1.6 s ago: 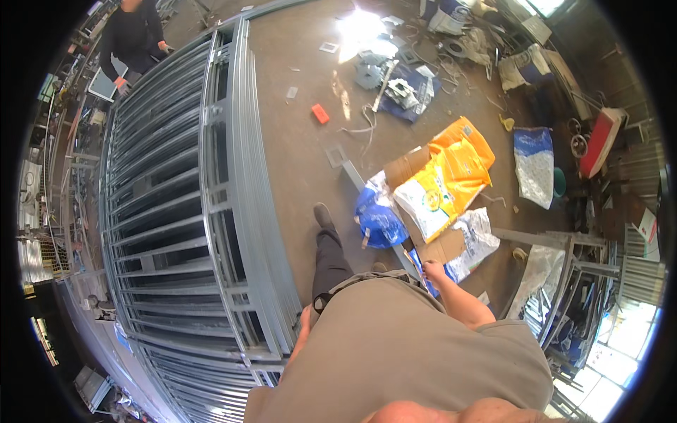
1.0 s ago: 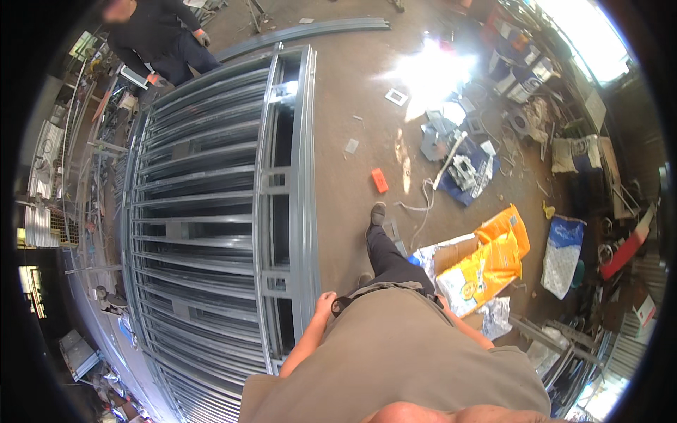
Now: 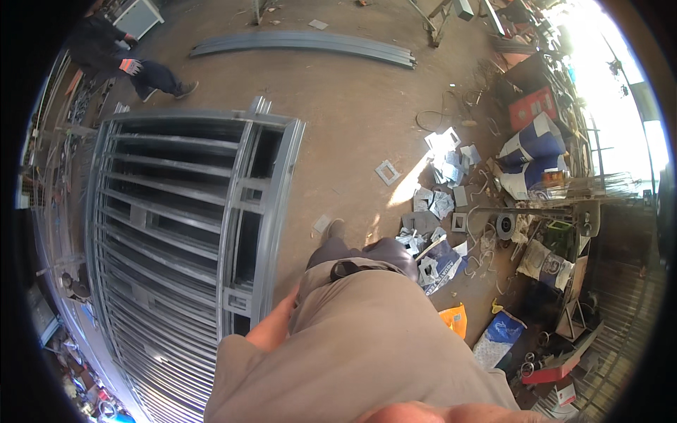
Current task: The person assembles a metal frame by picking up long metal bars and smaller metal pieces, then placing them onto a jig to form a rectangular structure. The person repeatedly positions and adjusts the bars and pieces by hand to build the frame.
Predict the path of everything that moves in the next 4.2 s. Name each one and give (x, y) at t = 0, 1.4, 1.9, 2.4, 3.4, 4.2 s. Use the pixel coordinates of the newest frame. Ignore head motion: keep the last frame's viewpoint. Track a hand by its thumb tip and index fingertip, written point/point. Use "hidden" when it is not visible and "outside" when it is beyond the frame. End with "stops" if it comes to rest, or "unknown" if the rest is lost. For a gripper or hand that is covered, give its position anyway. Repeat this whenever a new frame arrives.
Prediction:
left hand: (312, 278)/(314, 280) (401, 78)/(404, 94) (426, 57)/(429, 73) (458, 85)/(457, 102) (443, 68)/(428, 77) (429, 82)/(421, 89)
right hand: (409, 296)/(409, 294) (472, 127)/(468, 135) (480, 80)/(480, 89) (483, 61)/(485, 68) (457, 58)/(454, 56) (448, 67)/(448, 63)

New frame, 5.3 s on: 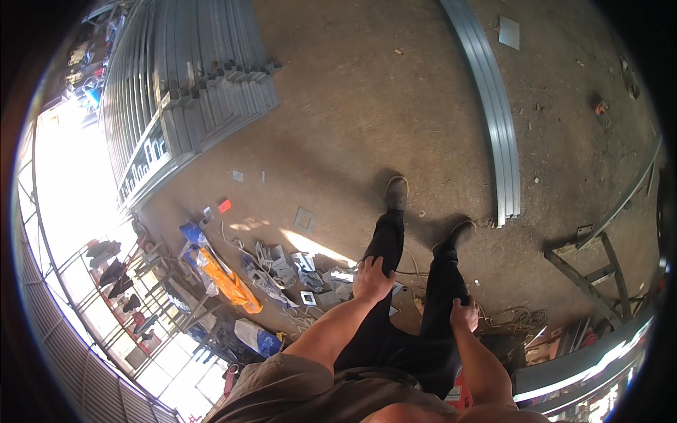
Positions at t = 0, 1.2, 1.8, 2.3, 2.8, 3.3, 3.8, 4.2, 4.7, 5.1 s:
long galvanized square tube: (478, 69) (478, 69) (478, 69) (478, 69) (504, 127) (489, 104) hidden (419, 331) (392, 382) (431, 388)
long galvanized square tube: (486, 67) (486, 67) (486, 67) (486, 67) (508, 126) (496, 104) hidden (393, 334) (375, 385) (415, 391)
left hand: (391, 272)/(379, 257) (391, 270)/(380, 256) (381, 270)/(372, 255) (377, 258)/(372, 240) (390, 249)/(385, 230) (384, 256)/(378, 239) (402, 215)/(409, 213) (390, 136)/(439, 166) (387, 287)/(411, 283) (392, 393)/(421, 363)
right hand: (457, 299)/(472, 297) (457, 299)/(472, 297) (464, 272)/(470, 271) (498, 211)/(509, 219) (480, 209)/(503, 208) (481, 215)/(503, 202) (415, 349)/(462, 331) outside outside outside

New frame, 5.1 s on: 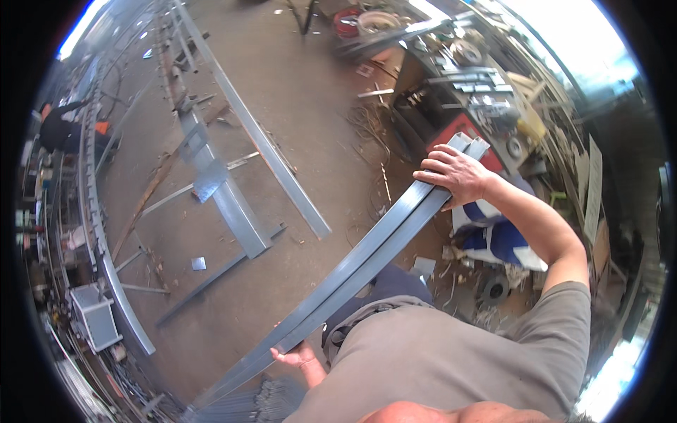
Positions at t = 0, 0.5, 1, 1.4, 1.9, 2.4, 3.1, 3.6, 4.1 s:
long galvanized square tube: (323, 293) (306, 210) (287, 116) (269, 44) (237, 8) outside (192, 3) (185, 3) (179, 8)
long galvanized square tube: (332, 304) (321, 233) (311, 161) (294, 92) (260, 48) (242, 26) (214, 23) (209, 21) (212, 27)
left hand: (270, 349)/(274, 328) (267, 294)/(263, 272) (275, 169)/(272, 161) (266, 70)/(265, 71) (235, 17)/(234, 24) (220, 1)/(218, 8) outside/(192, 3) outside/(183, 2) (181, 9)/(181, 12)
right hand: (445, 208)/(415, 174) (400, 96)/(367, 69) (363, 21)/(334, 6) outside outside outside outside outside outside

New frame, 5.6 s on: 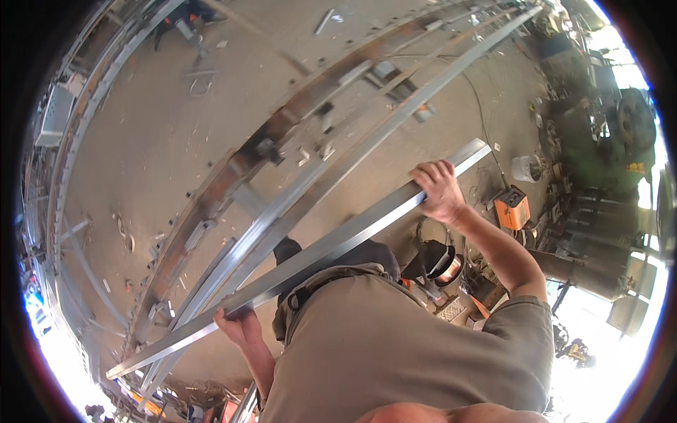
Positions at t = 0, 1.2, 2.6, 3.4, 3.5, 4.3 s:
long galvanized square tube: (307, 261) (469, 45) (458, 57) (437, 66) (437, 67) (420, 72)
left hand: (217, 309)/(219, 299) (343, 87)/(336, 90) (441, 62)/(440, 68) (468, 65)/(472, 74) (468, 67)/(472, 76) (418, 192)/(410, 192)
right hand: (419, 196)/(409, 174) (486, 55)/(481, 35) (480, 52)/(469, 40) (481, 43)/(473, 36) (481, 43)/(472, 36) (412, 75)/(410, 62)

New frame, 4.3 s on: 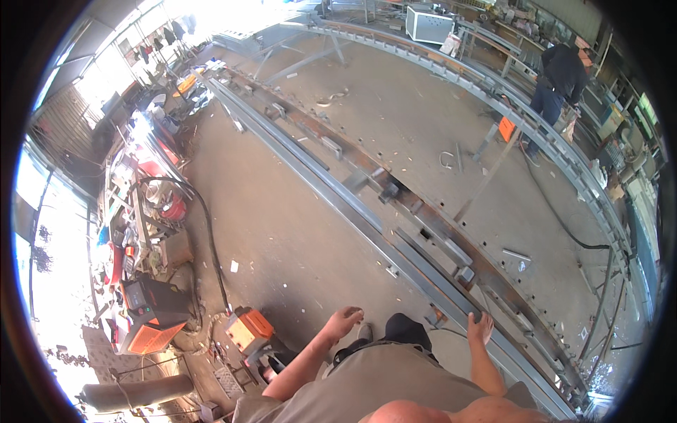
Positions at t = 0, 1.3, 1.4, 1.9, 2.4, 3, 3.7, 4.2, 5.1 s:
long galvanized square tube: (476, 323) (447, 360) (443, 357) (444, 359) (449, 354) (463, 356) (456, 362) stops
long galvanized square tube: (291, 151) (300, 151) (300, 153) (300, 154) (286, 138) (284, 139) (294, 147) (289, 147) (289, 147)
metal crossbar with angled ends: hidden hidden hidden hidden hidden hidden (514, 208) (515, 209) (503, 231)
left hand: (361, 312)/(361, 311) (338, 210)/(341, 200) (334, 205)/(337, 195) (332, 201)/(334, 194) (335, 207)/(337, 200) (324, 180)/(324, 168) (320, 175)/(321, 167) (368, 191)/(369, 180) (488, 231)/(487, 234)
right hand: (472, 316)/(484, 313) (423, 291)/(440, 293) (419, 286)/(436, 288) (416, 283)/(432, 287) (417, 287)/(433, 288) (424, 278)/(435, 283) (439, 257)/(453, 260) (463, 284)/(493, 287) (450, 309)/(463, 312)

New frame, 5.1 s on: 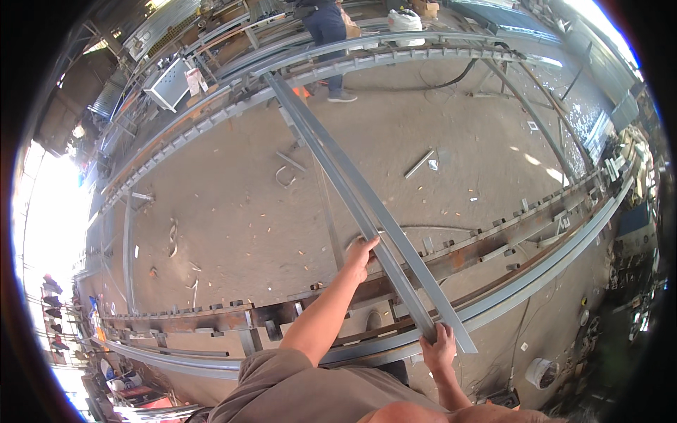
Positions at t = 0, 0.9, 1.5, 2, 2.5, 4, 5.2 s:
long galvanized square tube: (497, 299) (497, 299) (412, 337) stops
metal crossbar with pointed ends: (354, 206) (277, 231) (278, 260) (275, 265) (276, 263) (275, 259) (264, 234)
left hand: (374, 237)/(378, 234) (293, 238)/(278, 229) (283, 271)/(261, 248) (279, 267)/(255, 246) (280, 269)/(261, 248) (283, 264)/(258, 250) (288, 296)/(266, 283)
right hand: (421, 339)/(434, 326) (305, 331)/(312, 314) (329, 356)/(331, 344) (328, 365)/(331, 351) (312, 366)/(322, 356) (309, 361)/(310, 350) (443, 314)/(457, 307)

